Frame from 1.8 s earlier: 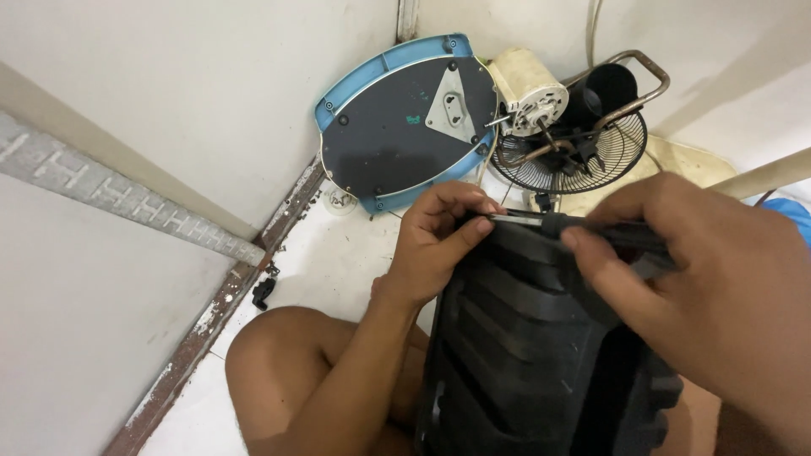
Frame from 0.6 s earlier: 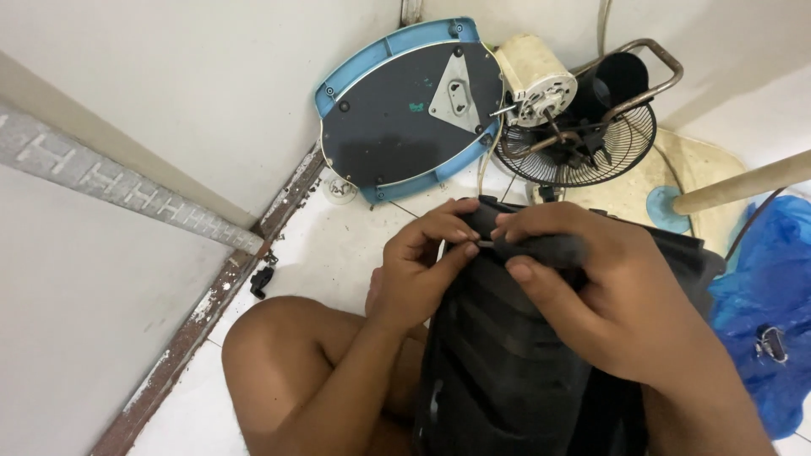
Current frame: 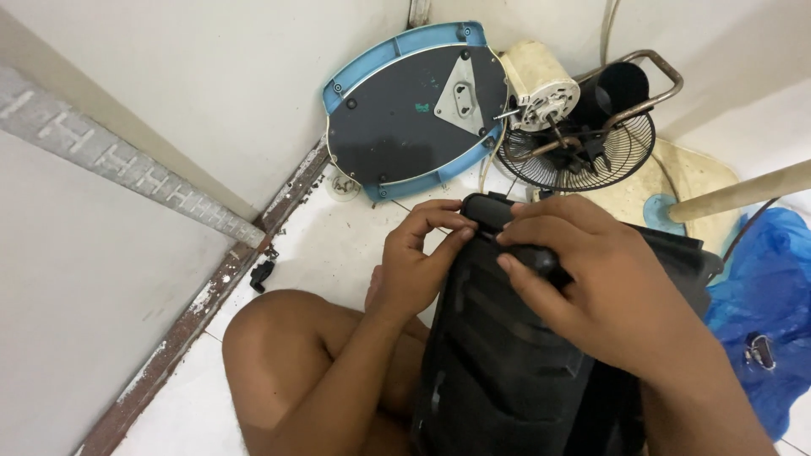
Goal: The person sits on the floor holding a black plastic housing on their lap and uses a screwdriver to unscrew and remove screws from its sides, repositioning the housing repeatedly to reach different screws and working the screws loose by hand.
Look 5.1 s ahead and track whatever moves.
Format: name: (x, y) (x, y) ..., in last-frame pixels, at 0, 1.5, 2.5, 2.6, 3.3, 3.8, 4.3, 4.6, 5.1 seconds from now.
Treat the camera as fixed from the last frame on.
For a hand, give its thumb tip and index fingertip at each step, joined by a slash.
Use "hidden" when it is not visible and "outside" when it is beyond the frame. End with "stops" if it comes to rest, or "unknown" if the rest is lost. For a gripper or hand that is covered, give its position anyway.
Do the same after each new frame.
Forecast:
black-handled screwdriver: (522, 253) (549, 265) (539, 260) (534, 260) (529, 261) (531, 262) (524, 259) (527, 260) (551, 245)
left hand: (467, 237)/(465, 234) (470, 247)/(457, 223) (469, 246)/(453, 228) (468, 247)/(452, 232) (469, 244)/(461, 229) (472, 255)/(479, 235) (461, 250)/(467, 235) (439, 224)/(440, 207) (470, 237)/(467, 228)
right hand: (513, 272)/(511, 241) (552, 284)/(553, 257) (535, 275)/(542, 250) (528, 274)/(536, 249) (522, 279)/(528, 253) (521, 283)/(526, 260) (511, 278)/(517, 253) (519, 277)/(524, 254) (556, 250)/(576, 224)

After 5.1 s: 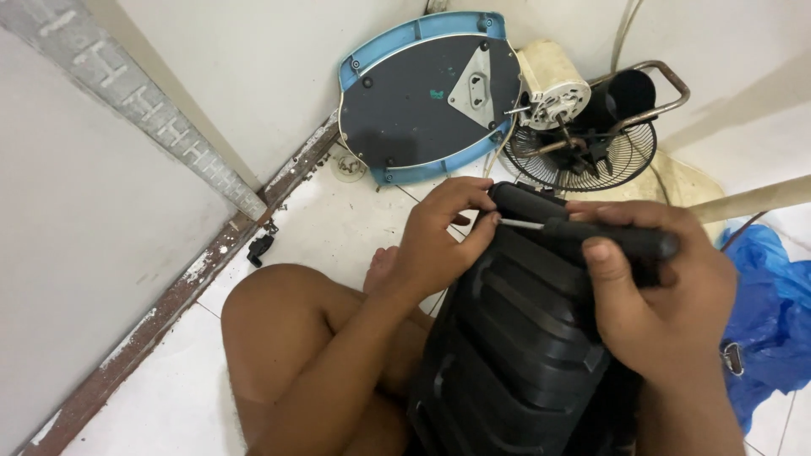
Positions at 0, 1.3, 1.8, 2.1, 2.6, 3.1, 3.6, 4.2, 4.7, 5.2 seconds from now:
black-handled screwdriver: (585, 234) (586, 241) (584, 246) (588, 245) (591, 241) (549, 232) (523, 223) (514, 224) (516, 223) (531, 235)
left hand: (493, 223)/(492, 213) (499, 221)/(495, 222) (484, 221)/(481, 221) (485, 219)/(479, 219) (483, 211)/(476, 201) (478, 215)/(487, 185) (478, 211)/(486, 184) (477, 213)/(486, 182) (475, 211)/(486, 182) (471, 218)/(486, 180)
right hand: (590, 240)/(614, 215) (586, 240)/(611, 224) (582, 248)/(606, 229) (588, 246)/(609, 225) (592, 243)/(607, 223) (548, 258)/(573, 244) (540, 248)/(559, 238) (527, 251)/(555, 263) (527, 254)/(544, 237) (538, 252)/(578, 228)

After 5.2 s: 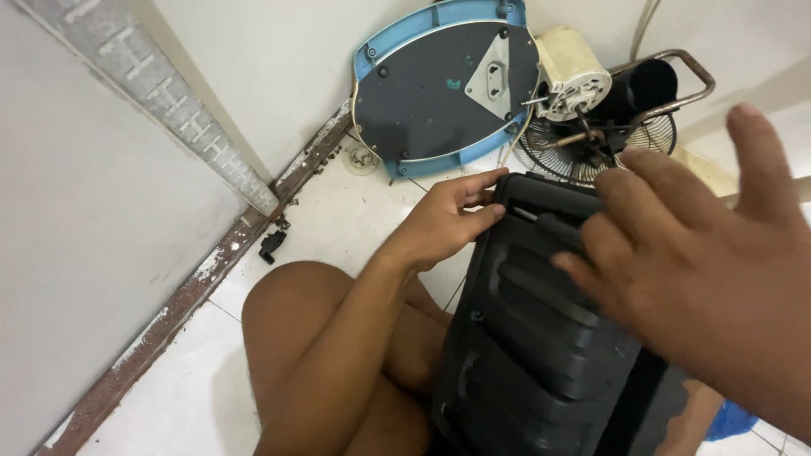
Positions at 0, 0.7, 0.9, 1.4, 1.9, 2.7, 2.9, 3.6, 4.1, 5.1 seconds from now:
right hand: (574, 252)/(617, 227) (592, 254)/(607, 227) (571, 254)/(650, 258) (582, 261)/(642, 253) (599, 274)/(594, 229) (565, 250)/(631, 266) (550, 238)/(635, 242) (565, 235)/(641, 255) (569, 236)/(633, 257) (567, 227)/(643, 259)

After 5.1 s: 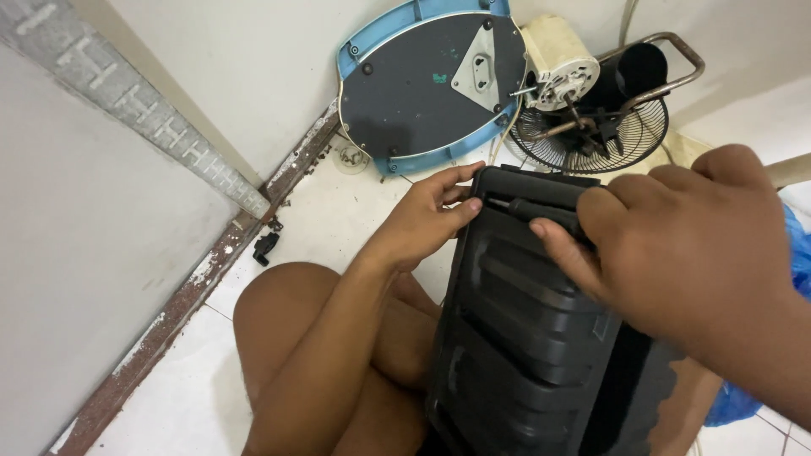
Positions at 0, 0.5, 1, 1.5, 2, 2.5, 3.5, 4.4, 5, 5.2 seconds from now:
black plastic housing: (551, 319) (559, 309) (542, 296) (504, 213) (485, 225) (484, 218) (481, 226) stops
black-handled screwdriver: (553, 217) (676, 145) (639, 254) (514, 130) (495, 144) (502, 137) (585, 148) (572, 333) (540, 298) (528, 268)
small screw: hidden hidden hidden hidden hidden hidden hidden (478, 322) (460, 302) (460, 275)
left hand: (474, 206)/(485, 169) (467, 190)/(470, 162) (450, 184)/(440, 174) (364, 194)/(367, 190) (373, 178)/(376, 186) (286, 166)/(277, 151) (328, 147)/(329, 132) (469, 330)/(477, 320) (452, 312)/(457, 288) (457, 287)/(464, 254)
right hand: (554, 208)/(631, 236) (782, 163)/(721, 144) (690, 282)/(651, 270) (549, 110)/(530, 129) (523, 133)/(513, 140) (532, 127)/(523, 131) (636, 140)/(638, 139) (611, 333)/(603, 330) (580, 292)/(578, 318) (556, 265)/(569, 271)

